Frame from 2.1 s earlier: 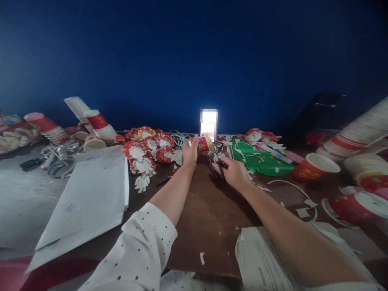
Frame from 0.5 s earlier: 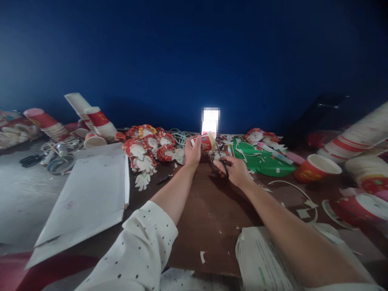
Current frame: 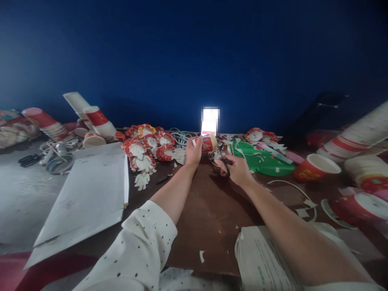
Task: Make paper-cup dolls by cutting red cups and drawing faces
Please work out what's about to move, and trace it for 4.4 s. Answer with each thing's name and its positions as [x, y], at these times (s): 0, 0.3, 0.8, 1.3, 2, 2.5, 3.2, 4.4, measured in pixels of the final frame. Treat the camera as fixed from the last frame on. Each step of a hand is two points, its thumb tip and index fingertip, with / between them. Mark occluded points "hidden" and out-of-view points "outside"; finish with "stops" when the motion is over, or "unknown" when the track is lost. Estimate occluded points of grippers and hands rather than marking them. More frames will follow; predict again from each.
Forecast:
left hand: [201, 135]/[199, 138] [201, 135]/[199, 138] [201, 134]/[198, 137] [198, 132]/[202, 141] [199, 133]/[202, 142] [201, 134]/[204, 145] stops

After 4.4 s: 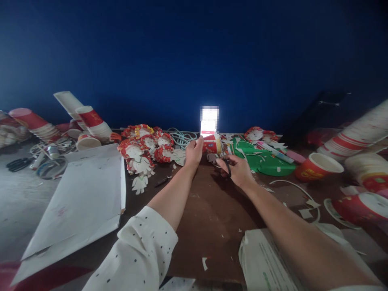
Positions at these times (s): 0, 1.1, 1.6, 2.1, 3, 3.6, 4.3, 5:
black-handled scissors: [226, 161] [230, 160] [226, 162] [229, 161] [229, 161] [230, 161] [235, 161] [238, 154]
left hand: [202, 135]/[202, 146] [205, 138]/[206, 141] [202, 135]/[202, 141] [207, 139]/[206, 140] [206, 139]/[205, 141] [206, 139]/[204, 139] [202, 136]/[200, 137] [215, 144]/[205, 135]
right hand: [217, 161]/[219, 162] [219, 157]/[223, 161] [217, 160]/[220, 163] [218, 158]/[222, 162] [218, 158]/[221, 163] [219, 157]/[222, 161] [225, 154]/[228, 158] [229, 152]/[230, 150]

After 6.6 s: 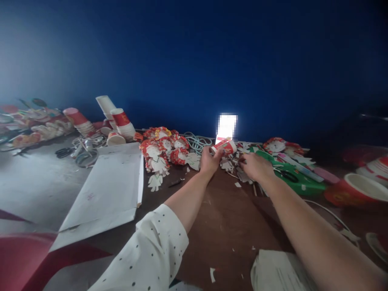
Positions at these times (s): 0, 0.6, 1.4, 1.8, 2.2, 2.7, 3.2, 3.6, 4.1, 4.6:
red paper cup: [224, 148] [223, 160] [211, 145] stops
paper doll with red hair: hidden hidden [160, 164] [160, 165] [187, 172] [228, 183] [223, 181] [227, 189] [235, 191] [234, 189]
black pen: hidden hidden hidden hidden hidden hidden hidden hidden [269, 155] [291, 142]
left hand: [222, 148]/[215, 148] [215, 147]/[211, 146] [154, 151]/[139, 147] [151, 150]/[142, 144] unknown
right hand: [240, 161]/[239, 160] [255, 154]/[252, 154] [249, 158]/[248, 157] [249, 157]/[248, 157] [252, 156]/[250, 156] [261, 154]/[259, 154] [240, 159]/[234, 154] [251, 150]/[249, 145] [246, 157]/[251, 157] [272, 144]/[278, 141]

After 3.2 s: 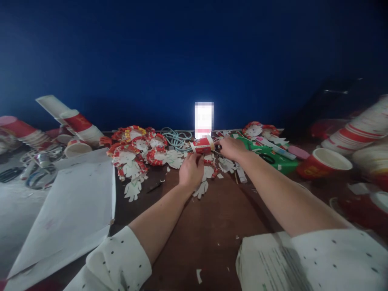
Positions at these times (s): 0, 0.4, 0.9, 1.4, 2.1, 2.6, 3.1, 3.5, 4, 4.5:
paper doll with red hair: [205, 175] [210, 183] [216, 185] [216, 183] stops
black pen: hidden hidden [244, 144] [263, 128] [234, 160] [235, 161] [229, 163] stops
left hand: [202, 158]/[202, 157] [206, 165]/[206, 162] [209, 171]/[209, 168] [203, 170]/[208, 165] [214, 185]/[212, 183] [212, 190]/[213, 188] stops
right hand: [221, 149]/[215, 145] [229, 138]/[228, 134] [223, 148]/[228, 147] [246, 131]/[251, 127] [217, 164]/[215, 164] [217, 165]/[216, 165] [215, 167]/[216, 170] stops

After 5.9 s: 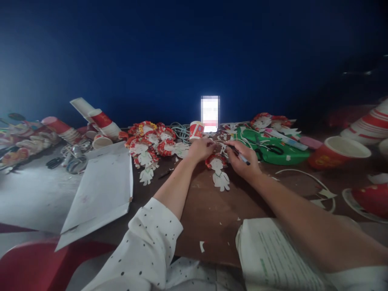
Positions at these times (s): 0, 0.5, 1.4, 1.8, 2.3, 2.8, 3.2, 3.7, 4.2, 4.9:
paper doll with red hair: [218, 172] [208, 171] [204, 163] [209, 164] [217, 160] [215, 159] [217, 157] [216, 157] [217, 157] [216, 152]
black pen: [239, 155] [234, 154] [232, 148] [232, 147] [245, 143] [244, 145] [240, 150] [236, 151] stops
left hand: [218, 144]/[214, 147] [205, 159]/[209, 151] [207, 152]/[210, 150] [209, 151]/[209, 150] [214, 148]/[214, 146] [208, 143]/[207, 145] [213, 157]/[212, 147] [211, 157]/[212, 146] [211, 155]/[211, 145] [217, 167]/[218, 167]
right hand: [229, 149]/[224, 143] [224, 151]/[219, 146] [220, 147]/[216, 149] [223, 143]/[221, 141] [237, 138]/[234, 132] [235, 141]/[232, 134] [231, 144]/[227, 137] [227, 147]/[223, 141] [227, 147]/[224, 141] [225, 147]/[219, 143]

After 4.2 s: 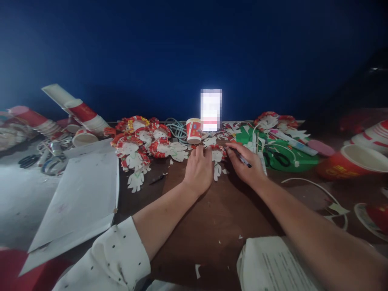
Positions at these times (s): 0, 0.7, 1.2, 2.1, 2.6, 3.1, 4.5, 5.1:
black pen: [241, 158] [239, 160] [237, 155] [236, 155] [237, 155] [237, 155] [232, 156] [232, 156]
left hand: [210, 160]/[211, 147] [216, 174]/[217, 172] [217, 173]/[217, 170] stops
right hand: [229, 151]/[225, 144] [227, 152]/[221, 146] [223, 154]/[223, 153] [223, 154]/[223, 153] [223, 154]/[223, 153] [223, 154]/[223, 152] [219, 155]/[218, 153] [219, 155]/[218, 153]

